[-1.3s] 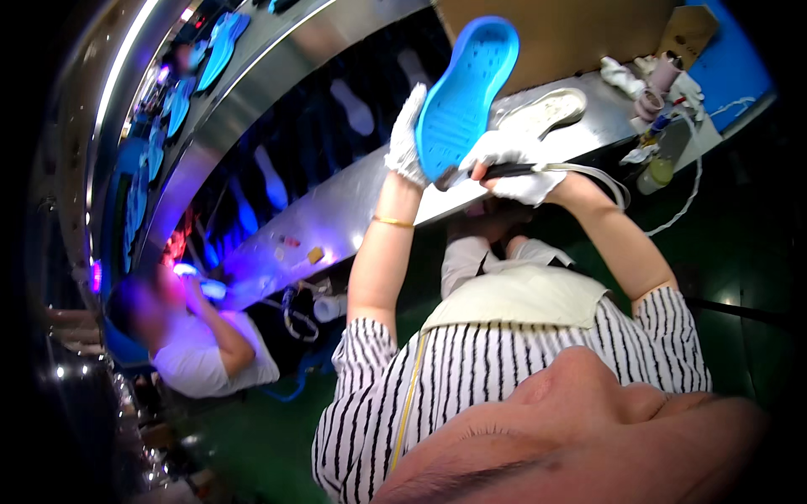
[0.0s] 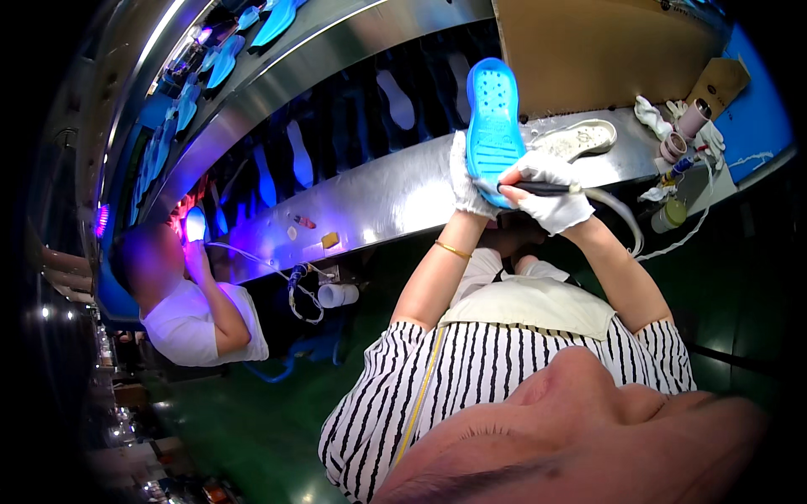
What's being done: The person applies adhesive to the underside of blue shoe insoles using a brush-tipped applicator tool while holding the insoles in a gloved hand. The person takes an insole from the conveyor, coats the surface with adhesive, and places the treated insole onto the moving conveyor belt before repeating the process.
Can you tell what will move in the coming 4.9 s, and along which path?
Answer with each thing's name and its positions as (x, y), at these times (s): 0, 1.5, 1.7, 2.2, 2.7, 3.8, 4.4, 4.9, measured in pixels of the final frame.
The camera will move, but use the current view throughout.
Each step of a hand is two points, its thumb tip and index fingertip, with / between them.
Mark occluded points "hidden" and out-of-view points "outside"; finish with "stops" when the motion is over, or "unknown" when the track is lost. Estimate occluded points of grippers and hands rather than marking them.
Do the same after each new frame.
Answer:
black adhesive brush with hose: (530, 189) (603, 140) (599, 147) (589, 152) (606, 155) (558, 179) (535, 179) (534, 228)
blue shoe insole: (493, 131) outside outside outside outside hidden hidden hidden
blue shoe insole: hidden outside outside outside outside (497, 223) (506, 210) (496, 217)
left hand: (457, 136)/(500, 125) outside outside outside (425, 63)/(422, 13) (428, 174)/(503, 162) (453, 166)/(496, 157) (447, 181)/(499, 178)
right hand: (506, 191)/(510, 184) (585, 141)/(593, 135) (583, 151)/(591, 142) (574, 152)/(577, 143) (596, 155)/(599, 144) (545, 181)/(554, 172) (518, 187)/(529, 167) (524, 233)/(526, 221)

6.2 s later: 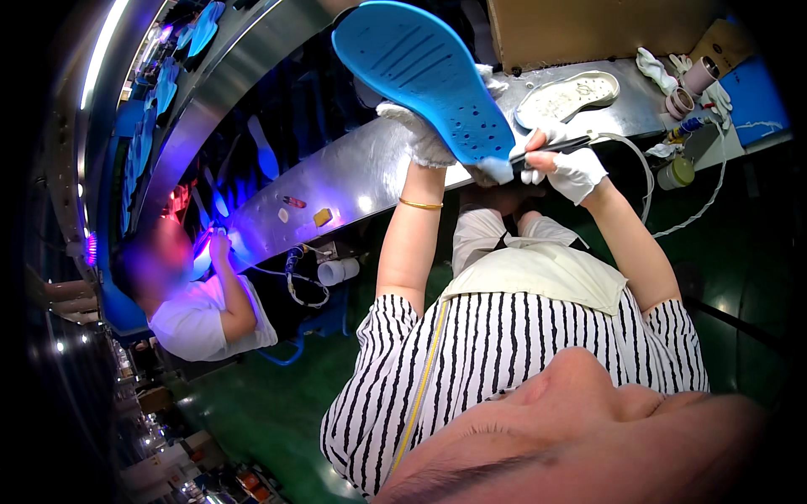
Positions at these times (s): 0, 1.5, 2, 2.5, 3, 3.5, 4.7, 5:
black adhesive brush with hose: (540, 151) (563, 102) (563, 100) (530, 163) (552, 130) (547, 139) (539, 162) (538, 136)
blue shoe insole: (435, 86) (445, 63) (514, 148) (490, 134) (478, 121) (464, 78) (477, 52) (498, 54)
left hand: (372, 118)/(463, 59) (396, 54)/(449, 50) (478, 120)/(521, 113) (441, 110)/(483, 97) (416, 111)/(472, 83) (421, 101)/(468, 65) (410, 60)/(484, 37) (434, 49)/(504, 47)
right hand: (527, 157)/(524, 152) (543, 117)/(546, 107) (536, 103)/(546, 95) (519, 159)/(518, 144) (533, 140)/(535, 125) (527, 149)/(530, 141) (522, 169)/(523, 162) (531, 148)/(533, 139)

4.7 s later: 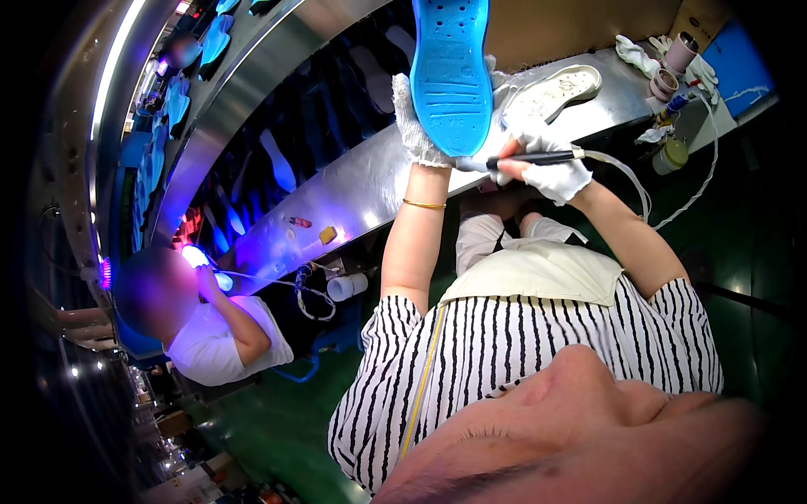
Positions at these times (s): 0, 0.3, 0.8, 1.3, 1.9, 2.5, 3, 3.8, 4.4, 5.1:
black adhesive brush with hose: (520, 160) (515, 135) (527, 130) (563, 115) (529, 117) (504, 130) (584, 103) (578, 110) (553, 123) (484, 192)
blue shoe insole: (450, 63) (471, 62) (510, 97) (505, 114) (475, 95) (476, 105) (448, 28) outside hidden hidden
blue shoe insole: hidden hidden hidden outside outside outside outside outside (418, 221) (447, 173)
left hand: (388, 79)/(456, 48) (410, 65)/(476, 54) (470, 71)/(497, 89) (473, 76)/(503, 98) (427, 104)/(475, 89) (439, 116)/(484, 99) (382, 20)/(473, 11) (285, 1)/outside (322, 120)/(353, 159) (379, 146)/(431, 116)
right hand: (504, 168)/(505, 162) (510, 148)/(510, 139) (521, 150)/(517, 141) (557, 135)/(549, 129) (502, 131)/(505, 127) (494, 118)/(498, 117) (558, 101)/(560, 91) (559, 117)/(559, 105) (538, 126)/(543, 110) (483, 185)/(476, 186)

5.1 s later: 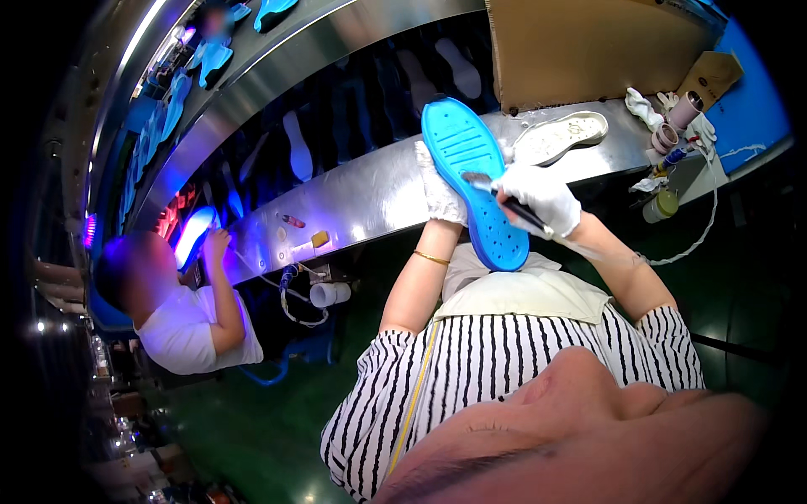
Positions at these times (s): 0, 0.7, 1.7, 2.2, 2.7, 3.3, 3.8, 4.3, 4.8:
black adhesive brush with hose: (512, 203) (510, 169) (529, 205) (535, 176) (535, 184) (524, 169) (538, 164) (543, 148) (535, 152)
blue shoe insole: (475, 183) (492, 187) (471, 149) (433, 115) (478, 104) (486, 130) (476, 128) (470, 170) (504, 178)
left hand: (414, 147)/(466, 130) (430, 154)/(477, 135) (437, 144)/(489, 130) (383, 145)/(457, 87) (427, 129)/(498, 97) (487, 90)/(500, 109) (468, 83)/(486, 100) (444, 139)/(488, 136) (464, 145)/(500, 139)
right hand: (511, 197)/(507, 195) (501, 175)/(504, 157) (517, 208)/(519, 199) (522, 185)/(525, 178) (531, 202)/(528, 192) (522, 190)/(519, 183) (535, 177)/(534, 171) (533, 147)/(540, 140) (522, 158)/(526, 145)

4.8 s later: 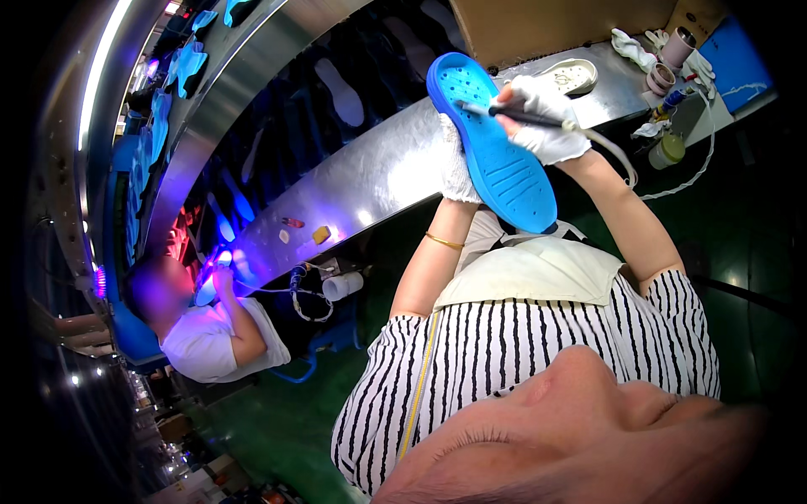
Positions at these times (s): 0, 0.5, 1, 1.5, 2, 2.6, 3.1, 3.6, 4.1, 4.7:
black adhesive brush with hose: (514, 115) (517, 156) (530, 116) (521, 148) (517, 148) (513, 140) (507, 141) (515, 130) (560, 111) (497, 141)
blue shoe insole: (489, 145) (462, 127) (463, 108) (445, 82) (432, 81) (429, 70) (461, 66) (502, 90) (490, 96) (462, 100)
left hand: (441, 118)/(480, 104) (405, 111)/(450, 89) (399, 121)/(456, 88) (397, 108)/(445, 66) (382, 103)/(430, 53) (376, 83)/(430, 39) (401, 61)/(464, 48) (458, 66)/(484, 79) (441, 71)/(476, 79) (422, 113)/(462, 93)
right hand: (502, 123)/(504, 109) (502, 161)/(499, 148) (513, 124)/(514, 117) (505, 158)/(507, 148) (502, 159)/(503, 152) (501, 153)/(501, 144) (500, 156)/(501, 147) (512, 152)/(508, 143) (548, 134)/(545, 123) (485, 148)/(490, 141)

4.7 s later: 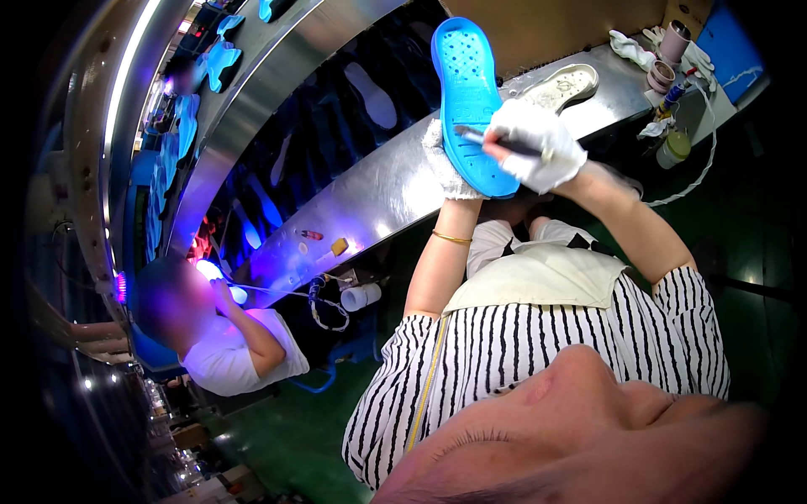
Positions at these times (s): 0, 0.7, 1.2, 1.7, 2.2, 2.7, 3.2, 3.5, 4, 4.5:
black adhesive brush with hose: (504, 144) (528, 73) (507, 103) (592, 99) (547, 114) (569, 114) (511, 107) (490, 139) (491, 188) (527, 185)
blue shoe insole: (472, 108) (497, 115) (478, 114) outside outside hidden hidden hidden hidden hidden
blue shoe insole: hidden outside outside outside outside (374, 211) (473, 185) (486, 177) (462, 177) (467, 166)
left hand: (435, 123)/(471, 103) (456, 136)/(495, 112) (426, 132)/(476, 100) outside (288, 19)/(275, 17) (232, 139)/(268, 178) (392, 156)/(454, 113) (420, 146)/(469, 115) (388, 153)/(437, 122) (424, 168)/(477, 147)
right hand: (494, 151)/(498, 144) (510, 68)/(512, 68) (502, 109)/(502, 104) (578, 103)/(581, 94) (534, 125)/(532, 112) (548, 115)/(555, 104) (490, 110)/(495, 100) (473, 148)/(474, 132) (479, 194)/(478, 182) (513, 193)/(514, 183)

